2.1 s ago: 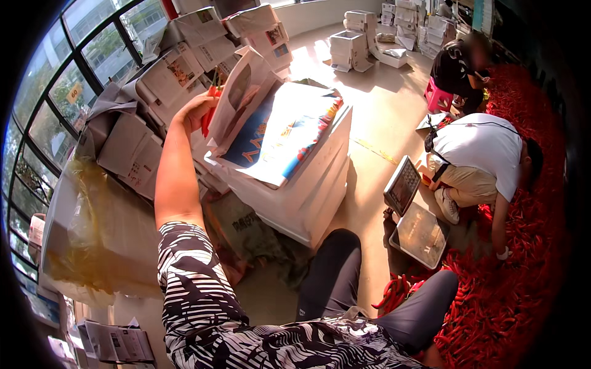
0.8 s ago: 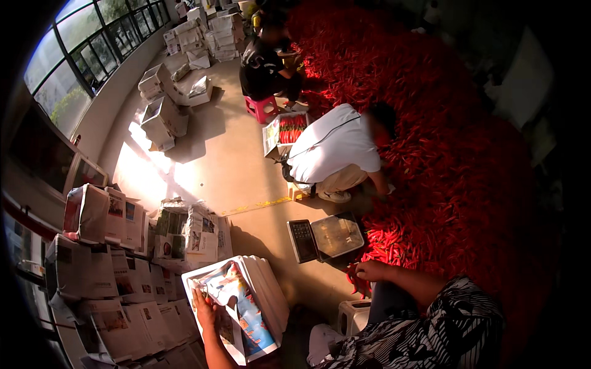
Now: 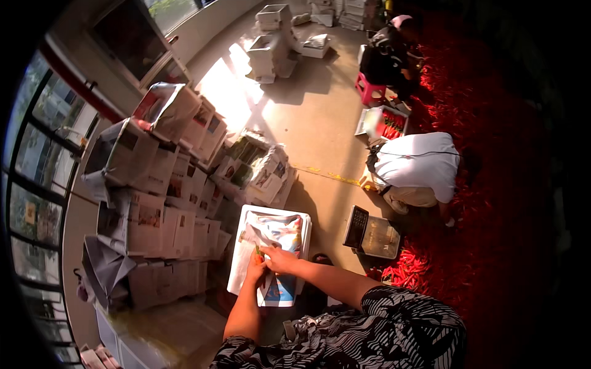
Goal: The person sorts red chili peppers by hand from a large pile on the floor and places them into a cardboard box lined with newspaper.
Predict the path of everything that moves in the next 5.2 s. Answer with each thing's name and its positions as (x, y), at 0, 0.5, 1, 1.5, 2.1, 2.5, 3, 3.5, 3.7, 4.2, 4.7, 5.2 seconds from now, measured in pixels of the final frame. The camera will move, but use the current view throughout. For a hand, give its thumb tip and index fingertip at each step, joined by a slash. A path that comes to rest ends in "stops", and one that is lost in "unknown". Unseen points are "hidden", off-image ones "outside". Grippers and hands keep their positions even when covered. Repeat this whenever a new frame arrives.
newspaper-lined box: (122, 161) (122, 161) (122, 161) (92, 163) (155, 109) (394, 234) (403, 301) (378, 294) (375, 288) (379, 276) (393, 276) (397, 287)
colorful printed newspaper sheet: (272, 254) (253, 264) (243, 263) (264, 221) (262, 258) (262, 255) (254, 253) stops
small bunch of red and orange chilies: (260, 256) (257, 263) (259, 276) (255, 275) (250, 274) (237, 270) (230, 258) hidden hidden hidden hidden hidden
left hand: (264, 264)/(255, 247) (268, 267)/(257, 251) (261, 286)/(259, 267) (264, 296)/(265, 281) (250, 286)/(252, 264) (239, 279)/(241, 263) (234, 267)/(233, 253) (352, 254)/(349, 242) (334, 256)/(332, 243) (312, 240)/(310, 234) (333, 239)/(331, 237) (427, 249)/(429, 244)
right hand: (263, 264)/(257, 252) (266, 257)/(268, 257) (108, 195)/(107, 188) (94, 169)/(93, 163) (208, 209)/(204, 193) (372, 305)/(389, 301) (380, 335)/(393, 332) (363, 341)/(372, 335) (361, 340)/(366, 335) (367, 320)/(375, 312) (382, 310)/(386, 308) (374, 304)/(380, 304)

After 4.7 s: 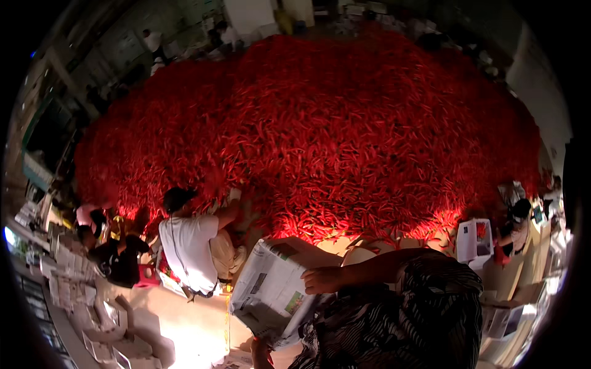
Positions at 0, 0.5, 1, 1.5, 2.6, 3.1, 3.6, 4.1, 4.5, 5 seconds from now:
newspaper-lined box: (279, 291) (285, 286) (278, 283) (283, 278) (280, 259) (271, 273) stops
small beige plastic stool: (371, 249) (371, 249) (371, 249) (371, 249) (371, 249) (371, 249) (357, 260) (349, 265) (358, 250) (347, 247)
small bunch of red and orange chilies: hidden hidden hidden hidden (314, 319) (342, 324) (307, 315) (277, 293) (288, 299) (303, 276)
left hand: (265, 331)/(264, 332) (248, 258)/(243, 255) (254, 240)/(249, 234) (245, 288)/(237, 284) (317, 318)/(315, 320) (345, 322)/(343, 325) (303, 312)/(307, 307) (276, 289)/(278, 276) (287, 295)/(292, 291) (307, 273)/(309, 271)
right hand: (312, 296)/(310, 293) (310, 297)/(310, 291) (310, 271)/(307, 253) (321, 271)/(327, 267) (311, 259)/(316, 259) (293, 283)/(298, 283) (343, 280)/(349, 278) (367, 268)/(371, 266) (360, 263)/(362, 263) (362, 258)/(361, 257)

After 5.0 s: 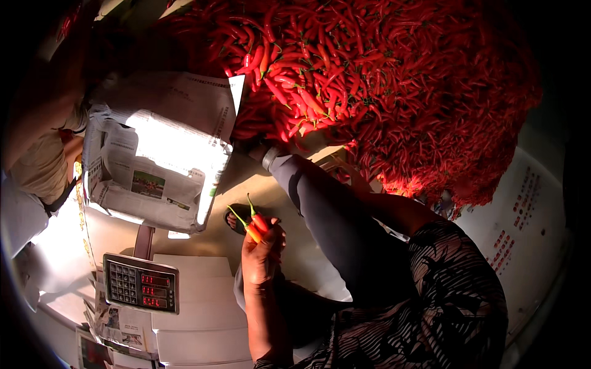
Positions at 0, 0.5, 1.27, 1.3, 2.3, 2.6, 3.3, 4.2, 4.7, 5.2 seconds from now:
small beige plastic stool: (340, 173) (298, 219) stops
small bunch of red and orange chilies: (259, 229) (229, 253) (234, 206) (235, 196) (247, 159) (178, 184) (169, 178) (174, 176) stops
left hand: (273, 231)/(273, 219) (246, 247)/(245, 234) (252, 214)/(243, 198) (250, 206)/(242, 192) (255, 152)/(252, 139) (177, 177)/(173, 169) (166, 171)/(160, 170) (202, 153)/(190, 149) (208, 146)/(207, 138) (279, 155)/(275, 150)
right hand: (338, 192)/(334, 185) (312, 152)/(309, 149) (271, 103)/(262, 98) (272, 106)/(263, 101) (261, 146)/(246, 132) (261, 141)/(257, 137) (264, 143)/(261, 143) (327, 163)/(328, 161) (313, 177)/(315, 175) (332, 181)/(334, 179)

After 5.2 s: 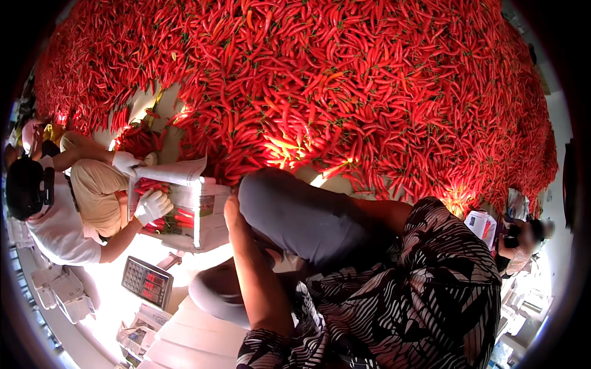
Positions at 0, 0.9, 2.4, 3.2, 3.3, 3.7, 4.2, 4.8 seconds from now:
handful of red chilies: hidden hidden (238, 168) (244, 172) (245, 170) (253, 165) (256, 160) (257, 168)
pair of red chilies: hidden hidden (284, 87) (274, 114) (276, 126) (270, 142) (268, 154) hidden
left hand: (247, 189)/(249, 189) (228, 160)/(229, 160) (234, 153)/(232, 147) (237, 170)/(244, 167) (238, 166)/(244, 163) (241, 159)/(255, 156) (245, 156)/(257, 153) (259, 163)/(260, 161)
right hand: (344, 216)/(348, 214) (295, 88)/(284, 81) (279, 86)/(279, 82) (263, 114)/(265, 119) (268, 110)/(265, 120) (263, 123)/(261, 136) (261, 149)/(263, 152) (266, 151)/(264, 151)

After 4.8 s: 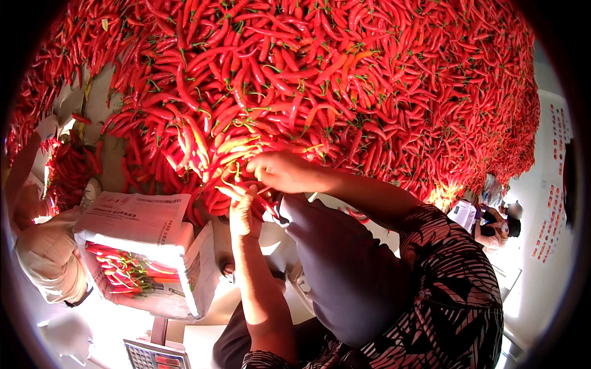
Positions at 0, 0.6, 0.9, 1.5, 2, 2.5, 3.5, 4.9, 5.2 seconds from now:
handful of red chilies: (251, 196) (232, 196) (249, 188) (247, 198) (243, 192) (171, 248) (162, 269) (158, 264) (158, 264)
left hand: (254, 188)/(253, 182) (233, 194)/(236, 185) (245, 182)/(253, 156) (240, 191)/(246, 171) (241, 184)/(250, 163) (176, 238)/(177, 230) (157, 262)/(167, 275) (199, 160)/(204, 147) (177, 152)/(175, 152)
right hand: (265, 173)/(260, 170) (297, 124)/(288, 94) (270, 159)/(255, 139) (261, 181)/(250, 164) (262, 184)/(247, 160) (261, 175)/(250, 166) (266, 187)/(262, 184) (213, 115)/(204, 114) (234, 101)/(223, 88)

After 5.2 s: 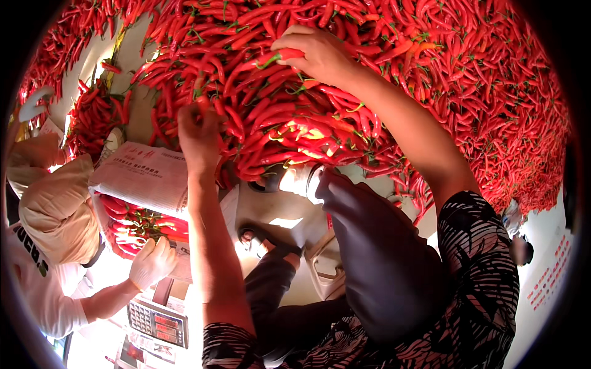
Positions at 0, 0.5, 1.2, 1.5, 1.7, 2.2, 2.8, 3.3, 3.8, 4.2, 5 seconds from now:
handful of red chilies: (200, 111) (233, 125) (233, 107) (234, 129) (218, 137) (247, 100) (234, 124) (244, 133) (235, 138) (254, 137) (267, 131)
bunch of long red chilies: (291, 54) (282, 71) (299, 39) (274, 68) (284, 61) (296, 68) (283, 77) (301, 110) (320, 133) (349, 123) (363, 99)
left hand: (215, 109)/(212, 108) (245, 112)/(248, 119) (244, 106)/(244, 106) (229, 118)/(236, 108) (224, 124)/(225, 121) (259, 97)/(249, 86) (255, 125)/(252, 127) (237, 114)/(254, 111) (244, 126)/(246, 123) (263, 127)/(274, 126) (286, 129)/(288, 129)
right hand: (287, 62)/(276, 47) (274, 78)/(261, 70) (296, 45)/(297, 41) (271, 75)/(260, 73) (287, 71)/(280, 69) (298, 72)/(290, 71) (274, 91)/(263, 79) (283, 112)/(275, 120) (314, 146)/(311, 137) (345, 125)/(344, 110) (350, 103)/(349, 97)

